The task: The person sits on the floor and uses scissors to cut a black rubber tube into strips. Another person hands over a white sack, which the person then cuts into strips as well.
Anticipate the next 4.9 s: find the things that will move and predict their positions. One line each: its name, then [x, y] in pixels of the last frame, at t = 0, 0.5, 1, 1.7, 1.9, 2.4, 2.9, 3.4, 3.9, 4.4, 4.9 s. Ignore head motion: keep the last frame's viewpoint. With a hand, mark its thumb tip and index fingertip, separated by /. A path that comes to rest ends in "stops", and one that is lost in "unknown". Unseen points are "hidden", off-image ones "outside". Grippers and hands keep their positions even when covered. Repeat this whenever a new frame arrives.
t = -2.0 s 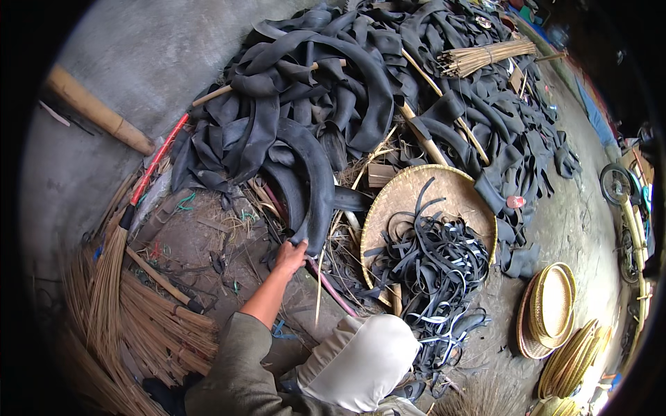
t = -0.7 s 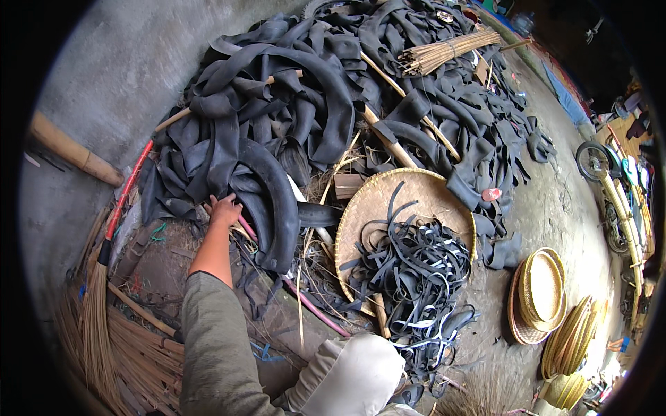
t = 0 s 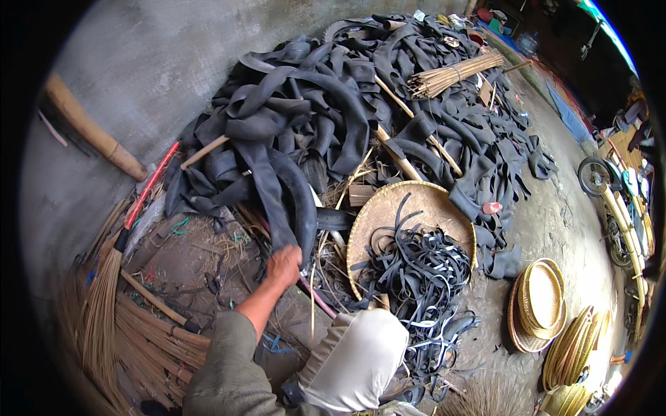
large scissors with wrapped handles: hidden [490, 406] [490, 415] [515, 380] [516, 383] [520, 387] [473, 382] [454, 388] [458, 384] stops
long black rubber inner tube: [262, 177] [296, 253] [302, 240] [282, 78] [391, 69] [535, 276] [456, 295] [471, 280] [474, 291] [467, 288] [467, 290]
short wooden stick: [205, 152] [280, 241] [338, 271] stops
left hand: [294, 262]/[297, 259] [311, 300]/[309, 301] [298, 247]/[300, 251] outside unknown

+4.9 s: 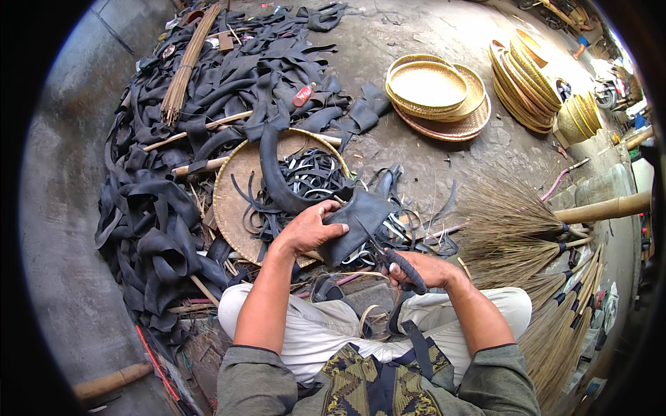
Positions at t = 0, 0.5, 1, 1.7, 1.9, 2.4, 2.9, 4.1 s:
large scissors with wrapped handles: [389, 256] [386, 255] [387, 254] [388, 253] [390, 255] [386, 260] [405, 221] [372, 296]
long black rubber inner tube: [283, 193] [281, 195] [279, 198] [282, 199] [281, 200] [275, 201] [219, 174] [219, 174]
short black rubber piece: hidden hidden hidden hidden hidden hidden [354, 212] [293, 208]
left hand: [347, 228]/[343, 210] [349, 229]/[348, 211] [349, 233]/[351, 209] [353, 232]/[358, 233] [356, 236]/[361, 237] [358, 241]/[363, 245] [343, 188]/[353, 195] [248, 158]/[260, 156]
right hand: [385, 270]/[384, 274] [385, 270]/[386, 275] [386, 271]/[392, 272] [395, 269]/[386, 272] [400, 267]/[385, 271] [389, 271]/[386, 277] [380, 245]/[389, 224] [379, 334]/[368, 310]

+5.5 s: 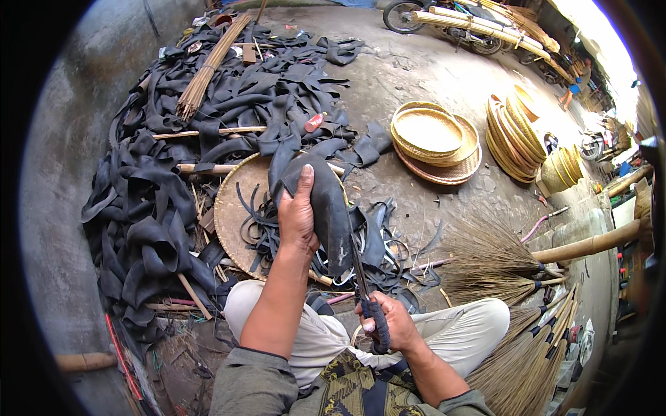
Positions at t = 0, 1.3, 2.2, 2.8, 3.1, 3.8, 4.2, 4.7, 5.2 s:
large scissors with wrapped handles: [365, 298] [375, 281] [392, 303] [380, 305] [380, 299] [385, 286] [387, 280] [381, 291] [376, 287]
short black rubber piece: [326, 203] [354, 203] [364, 200] [354, 192] [359, 191] [367, 192] [367, 190] [354, 186] [365, 206]
left hand: [308, 168]/[314, 170] [354, 190]/[351, 181] [305, 185]/[360, 167] [338, 165]/[345, 153] [343, 169]/[348, 157] [348, 181]/[352, 165] [349, 186]/[357, 170] [320, 165]/[340, 155] [344, 173]/[353, 169]
right hand: [355, 325]/[357, 311] [369, 304]/[359, 295] [374, 329]/[375, 308] [368, 337]/[361, 300] [368, 326]/[365, 303] [380, 308]/[371, 294] [387, 294]/[371, 289] [370, 315]/[367, 300] [369, 318]/[359, 294]

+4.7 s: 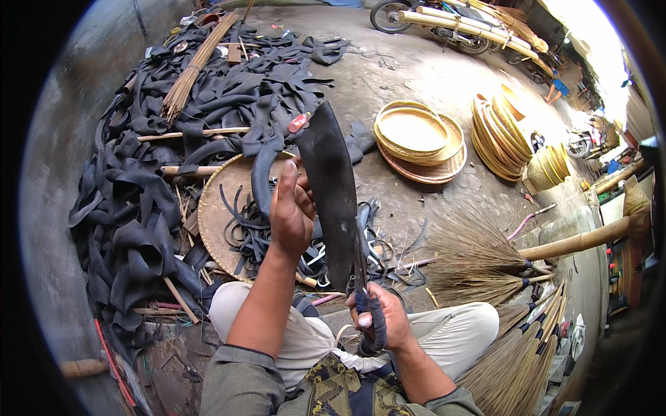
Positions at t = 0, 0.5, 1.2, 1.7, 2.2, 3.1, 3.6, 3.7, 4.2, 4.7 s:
large scissors with wrapped handles: [363, 293] [357, 288] [358, 288] [364, 276] [370, 272] [382, 265] [396, 247] [443, 237] [375, 244] [420, 229]
short black rubber piece: [333, 187] [345, 207] [334, 203] [347, 205] [350, 204] [363, 219] [366, 235] [369, 239] [311, 241] [375, 218]
left hand: [299, 167]/[320, 156] [323, 174]/[334, 170] [303, 173]/[314, 165] [319, 182]/[332, 175] [330, 189]/[339, 181] [351, 202]/[360, 194] [365, 219]/[369, 218] [362, 220]/[364, 221] [326, 187]/[338, 231] [372, 224]/[376, 213]
right hand: [352, 317]/[350, 302] [351, 321]/[341, 296] [348, 312]/[341, 301] [372, 299]/[344, 287] [379, 298]/[346, 285] [386, 283]/[359, 279] [406, 254]/[380, 255] [448, 243]/[419, 237] [352, 267]/[360, 247] [389, 235]/[398, 231]

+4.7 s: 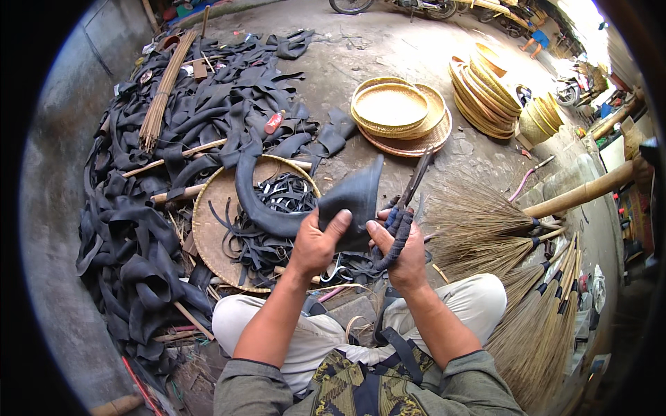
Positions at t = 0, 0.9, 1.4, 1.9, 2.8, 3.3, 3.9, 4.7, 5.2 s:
large scissors with wrapped handles: [402, 211] [384, 320] [375, 326] [373, 326] [366, 320] [365, 307] [353, 311] [345, 295] [347, 300]
short black rubber piece: [352, 208] [213, 219] [213, 229] [235, 235] [272, 241] [284, 238] [257, 227] [261, 216] [251, 228]
left hand: [348, 216]/[353, 203] [211, 187]/[213, 165] [218, 183]/[220, 164] [232, 181]/[236, 164] [265, 178]/[270, 162] [278, 187]/[286, 173] [252, 179]/[259, 162] [267, 191]/[272, 172] [250, 176]/[264, 163]
right hand: [369, 224]/[380, 217] [393, 347]/[385, 334] [381, 350]/[368, 334] [371, 349]/[364, 332] [353, 354]/[354, 321] [348, 322]/[344, 308] [348, 336]/[349, 322] [344, 318]/[335, 308] [339, 328]/[341, 308]

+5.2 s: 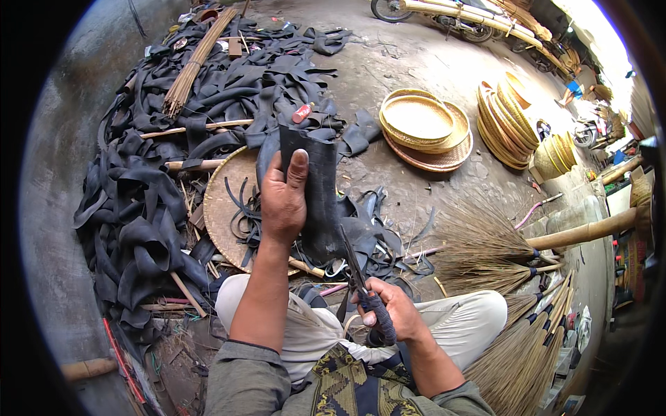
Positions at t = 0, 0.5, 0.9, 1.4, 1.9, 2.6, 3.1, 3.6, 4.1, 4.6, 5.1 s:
large scissors with wrapped handles: [364, 293] [359, 289] [365, 276] [383, 263] [407, 248] [442, 228] [450, 230] [434, 221] [415, 230] [409, 228] [383, 228]
short black rubber piece: [319, 198] [332, 207] [347, 210] [378, 228] [398, 242] [383, 229] [402, 210] [392, 237] [409, 262] [412, 231] [416, 238]
left hand: [297, 154]/[309, 145] [307, 165]/[326, 164] [327, 177]/[346, 178] [356, 196]/[370, 198] [374, 226]/[362, 216] [334, 224]/[323, 228] [316, 251]/[322, 257] [346, 234]/[353, 221] [359, 233]/[347, 232] [373, 235]/[374, 228] [350, 216]/[351, 209]
right hand: [353, 320]/[355, 301] [346, 313]/[345, 303] [349, 301]/[350, 291] [382, 269]/[368, 275] [402, 259]/[383, 260] [424, 235]/[429, 238] [432, 238]/[439, 238] [416, 232]/[425, 219] [396, 246]/[401, 237] [395, 228]/[398, 230] [373, 238]/[385, 230]

